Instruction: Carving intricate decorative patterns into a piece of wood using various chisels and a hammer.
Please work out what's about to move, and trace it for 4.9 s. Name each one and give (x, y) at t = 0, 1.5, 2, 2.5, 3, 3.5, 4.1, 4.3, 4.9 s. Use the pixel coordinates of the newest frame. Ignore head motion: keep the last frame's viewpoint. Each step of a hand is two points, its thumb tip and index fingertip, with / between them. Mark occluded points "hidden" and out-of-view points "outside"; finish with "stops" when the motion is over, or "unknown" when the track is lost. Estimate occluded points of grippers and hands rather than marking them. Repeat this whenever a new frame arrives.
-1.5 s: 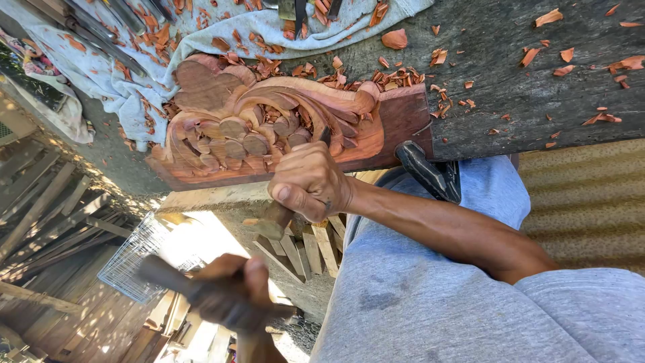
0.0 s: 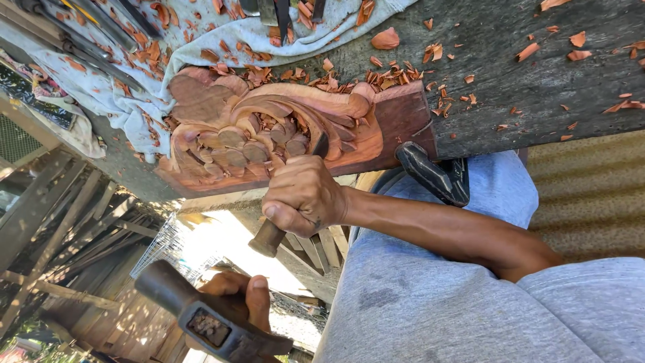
claw hammer: (212, 325) (222, 332) (258, 301) (231, 305) (222, 300) (241, 284) (198, 305) (209, 306) (254, 259)
wide dark gouge with wooden handle: (290, 200) (300, 197) (297, 205) (292, 223) (277, 189) (274, 190) (275, 197) (274, 187) (280, 183)
left hand: (263, 273)/(255, 293) (267, 278)/(253, 295) (274, 260)/(271, 276) (257, 270)/(249, 274) (249, 264)/(239, 278) (278, 253)/(264, 262) (238, 265)/(228, 278) (244, 263)/(236, 282) (278, 259)/(261, 255)
right hand: (270, 207)/(280, 210) (279, 206)/(290, 210) (285, 213)/(289, 215) (271, 232)/(283, 227) (254, 196)/(277, 199) (254, 190)/(272, 195) (250, 209)/(268, 209) (249, 200)/(272, 201) (257, 174)/(283, 183)

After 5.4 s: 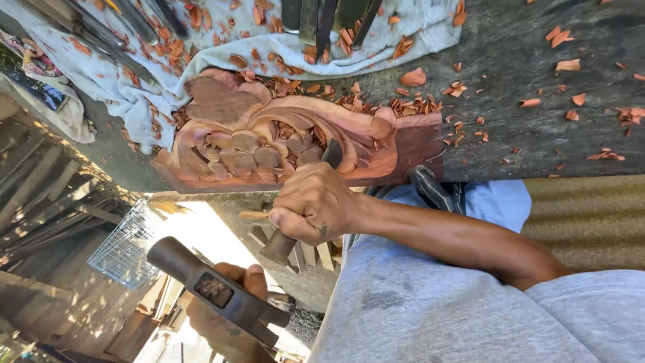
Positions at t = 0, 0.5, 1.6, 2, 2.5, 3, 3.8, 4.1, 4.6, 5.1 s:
claw hammer: (216, 292) (226, 322) (258, 294) (208, 294) (230, 324) (283, 268) (210, 293) (238, 307) (282, 290) (294, 275)
wide dark gouge with wooden handle: (304, 204) (301, 199) (297, 199) (302, 210) (307, 201) (309, 207) (309, 205) (315, 200) (320, 206) (325, 205)
left hand: (254, 266)/(245, 276) (264, 277)/(250, 287) (269, 263)/(272, 279) (253, 268)/(239, 276) (268, 276)/(260, 294) (274, 264)/(273, 282) (259, 263)/(249, 277) (273, 268)/(263, 279) (310, 267)/(293, 276) (311, 268)/(292, 276)
right hand: (278, 216)/(304, 217) (275, 207)/(303, 208) (274, 203)/(302, 205) (277, 213)/(293, 217) (286, 205)/(299, 212) (294, 217)/(305, 219) (296, 213)/(303, 220) (301, 201)/(306, 208) (314, 207)/(312, 213) (317, 203)/(314, 209)

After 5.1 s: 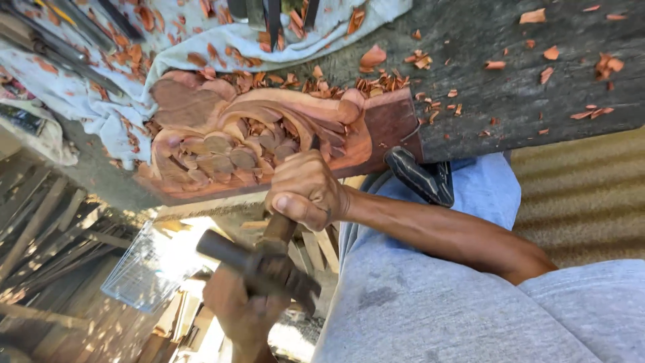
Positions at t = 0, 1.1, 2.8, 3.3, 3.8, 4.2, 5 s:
claw hammer: (267, 270) (246, 166) (217, 146) (227, 137) (220, 136) (258, 162) (258, 162)
wide dark gouge with wooden handle: (292, 200) outside (124, 68) stops
narrow chisel with brown handle: hidden hidden hidden hidden outside (270, 362) (290, 337)
left hand: (285, 262)/(266, 271) (204, 219)/(170, 201) (124, 196)/(132, 187) (134, 186)/(140, 181) (150, 183)/(153, 176) outside/(209, 352) outside/(277, 323)
right hand: (279, 199)/(279, 205) outside unknown

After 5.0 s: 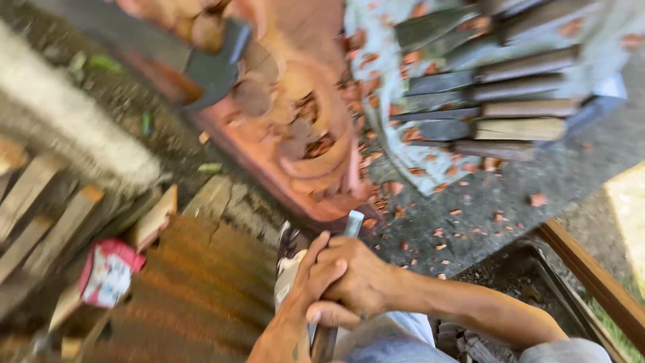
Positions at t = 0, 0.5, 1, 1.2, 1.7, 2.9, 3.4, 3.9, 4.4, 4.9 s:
narrow chisel with brown handle: (335, 282) (317, 276) (313, 273) (320, 270) (297, 271) (284, 286) (289, 280) (304, 293) (307, 285) (309, 289)
left hand: (350, 352)/(340, 263) (328, 330)/(310, 264) (327, 328)/(307, 272) (347, 321)/(311, 266) (314, 327)/(293, 270) (291, 345)/(275, 290) (310, 335)/(287, 282) (314, 343)/(300, 287) (319, 345)/(300, 283) (327, 336)/(307, 289)
right hand: (313, 322)/(325, 298) (298, 307)/(311, 285) (297, 306)/(312, 281) (312, 299)/(325, 274) (291, 310)/(301, 285) (273, 320)/(285, 296) (285, 318)/(292, 293) (287, 325)/(302, 299) (292, 326)/(307, 300) (296, 323)/(309, 295)

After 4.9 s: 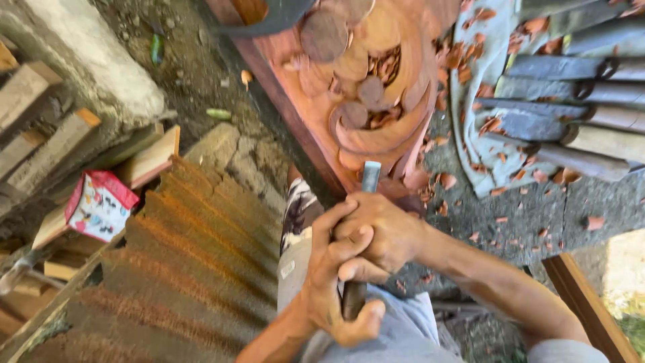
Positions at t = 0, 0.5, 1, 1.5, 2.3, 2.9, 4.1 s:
narrow chisel with brown handle: (361, 242) (386, 239) (385, 243) (399, 250) (412, 232) (412, 242) (401, 224)
left hand: (375, 299)/(368, 240) (415, 301)/(401, 249) (424, 302)/(405, 254) (422, 320)/(410, 255) (433, 300)/(415, 222) (438, 296)/(429, 256) (440, 292)/(424, 234)
right hand: (344, 279)/(356, 251) (371, 278)/(381, 252) (372, 280)/(384, 250) (384, 298)/(394, 264) (397, 274)/(404, 249) (399, 278)/(408, 260) (390, 273)/(407, 242)

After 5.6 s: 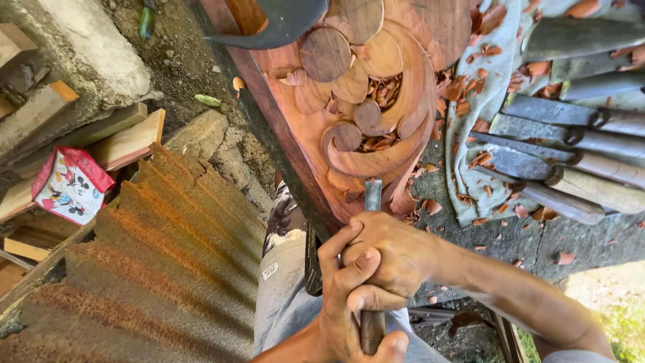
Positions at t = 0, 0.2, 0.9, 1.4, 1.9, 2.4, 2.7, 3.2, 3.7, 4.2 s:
narrow chisel with brown handle: (372, 265) (377, 263) (373, 260) (387, 255) (368, 273) (377, 272) (405, 264) (397, 282) (366, 348) (536, 212)
left hand: (398, 335)/(368, 259) (418, 333)/(396, 274) (396, 331)/(380, 260) (433, 328)/(415, 280) (386, 340)/(376, 271) (399, 345)/(378, 268) (439, 342)/(439, 306) (420, 336)/(418, 325) (403, 353)/(383, 286) (575, 288)/(508, 190)
right hand: (355, 311)/(372, 279) (362, 307)/(378, 275) (354, 300)/(367, 274) (375, 306)/(387, 277) (352, 315)/(367, 284) (359, 319)/(373, 286) (399, 316)/(403, 295) (377, 320)/(388, 288) (454, 325)/(383, 252) (439, 218)/(446, 197)

